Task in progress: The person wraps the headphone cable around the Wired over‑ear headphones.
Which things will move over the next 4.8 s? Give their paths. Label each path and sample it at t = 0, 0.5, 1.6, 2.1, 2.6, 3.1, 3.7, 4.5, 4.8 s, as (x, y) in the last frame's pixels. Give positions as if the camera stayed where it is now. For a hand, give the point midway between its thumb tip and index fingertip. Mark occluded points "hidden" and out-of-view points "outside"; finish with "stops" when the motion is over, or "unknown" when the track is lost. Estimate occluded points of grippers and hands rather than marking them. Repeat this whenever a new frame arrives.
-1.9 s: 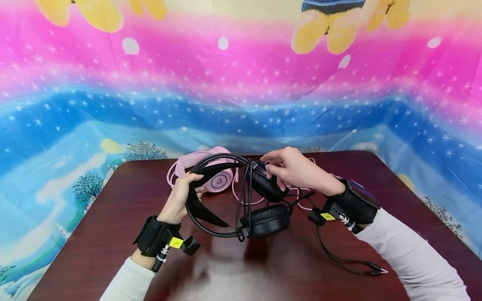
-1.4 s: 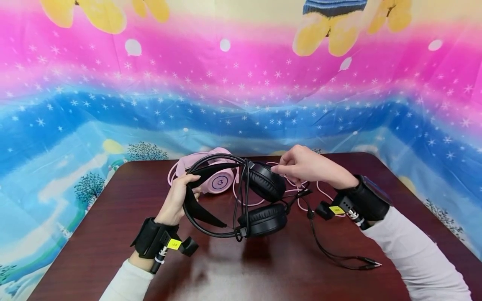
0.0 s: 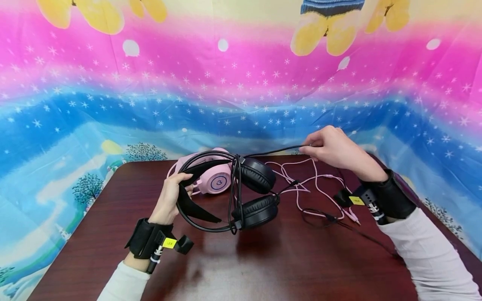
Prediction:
black over-ear headphones with cable: (234, 191) (235, 191) (237, 191) (234, 181) (234, 176) (233, 174) (233, 172) (238, 173) (240, 174)
left hand: (192, 175) (192, 174) (197, 173) (190, 165) (189, 165) (187, 167) (190, 166) (191, 167) (195, 171)
right hand: (301, 150) (289, 146) (260, 175) (260, 191) (257, 202) (256, 206) (255, 211) (252, 219) (253, 220)

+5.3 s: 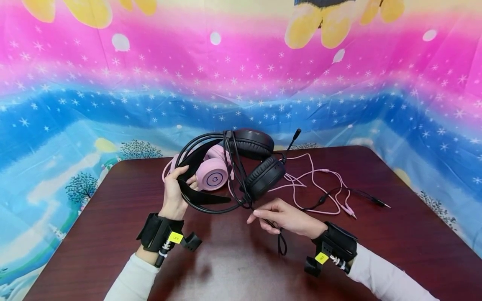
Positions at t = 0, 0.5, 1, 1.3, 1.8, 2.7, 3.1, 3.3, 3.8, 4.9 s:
black over-ear headphones with cable: (235, 170) (228, 166) (224, 164) (222, 163) (220, 163) (221, 167) (226, 172) (227, 175) (230, 181) (239, 197)
left hand: (190, 167) (184, 165) (181, 165) (180, 166) (178, 165) (180, 166) (184, 166) (185, 168) (189, 171) (201, 179)
right hand: (252, 220) (264, 222) (274, 221) (280, 224) (284, 228) (286, 211) (285, 194) (283, 190) (286, 190) (286, 176)

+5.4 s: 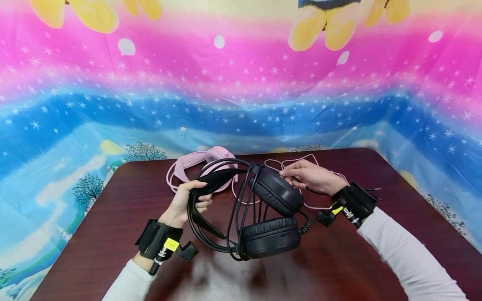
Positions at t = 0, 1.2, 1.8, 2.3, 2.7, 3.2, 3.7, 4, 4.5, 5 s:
black over-ear headphones with cable: (247, 209) (244, 214) (246, 215) (247, 218) (248, 215) (248, 198) (247, 193) (244, 191) (242, 187) (241, 186)
left hand: (208, 187) (207, 191) (208, 190) (209, 191) (210, 189) (208, 178) (206, 176) (204, 174) (201, 171) (200, 170)
right hand: (283, 177) (274, 174) (273, 171) (275, 170) (273, 168) (264, 155) (260, 154) (259, 156) (258, 161) (262, 173)

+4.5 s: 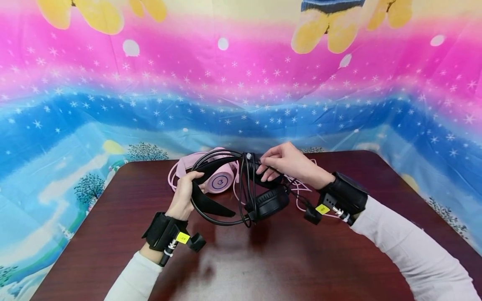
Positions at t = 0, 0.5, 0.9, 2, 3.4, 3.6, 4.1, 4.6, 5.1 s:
black over-ear headphones with cable: (244, 188) (243, 187) (241, 185) (241, 188) (242, 185) (242, 184) (238, 179) (236, 174) (235, 173)
left hand: (203, 171) (202, 171) (200, 171) (201, 172) (202, 173) (203, 173) (199, 169) (194, 166) (192, 171)
right hand: (260, 162) (264, 175) (268, 168) (279, 153) (250, 171) (250, 173) (241, 175) (240, 183) (252, 197)

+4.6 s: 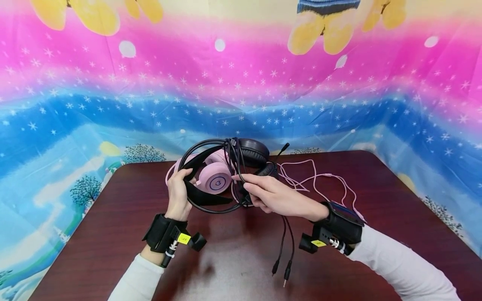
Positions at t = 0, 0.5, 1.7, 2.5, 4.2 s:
right hand: (237, 184) (249, 197) (253, 211) (262, 216) (260, 199)

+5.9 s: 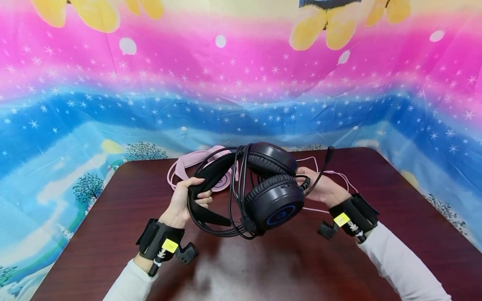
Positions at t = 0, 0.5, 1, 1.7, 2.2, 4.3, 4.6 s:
black over-ear headphones with cable: (246, 190) (243, 191) (242, 193) (235, 202) (200, 223) (186, 231) (186, 231)
left hand: (210, 178) (204, 181) (203, 180) (194, 185) (172, 211) (168, 204) unknown

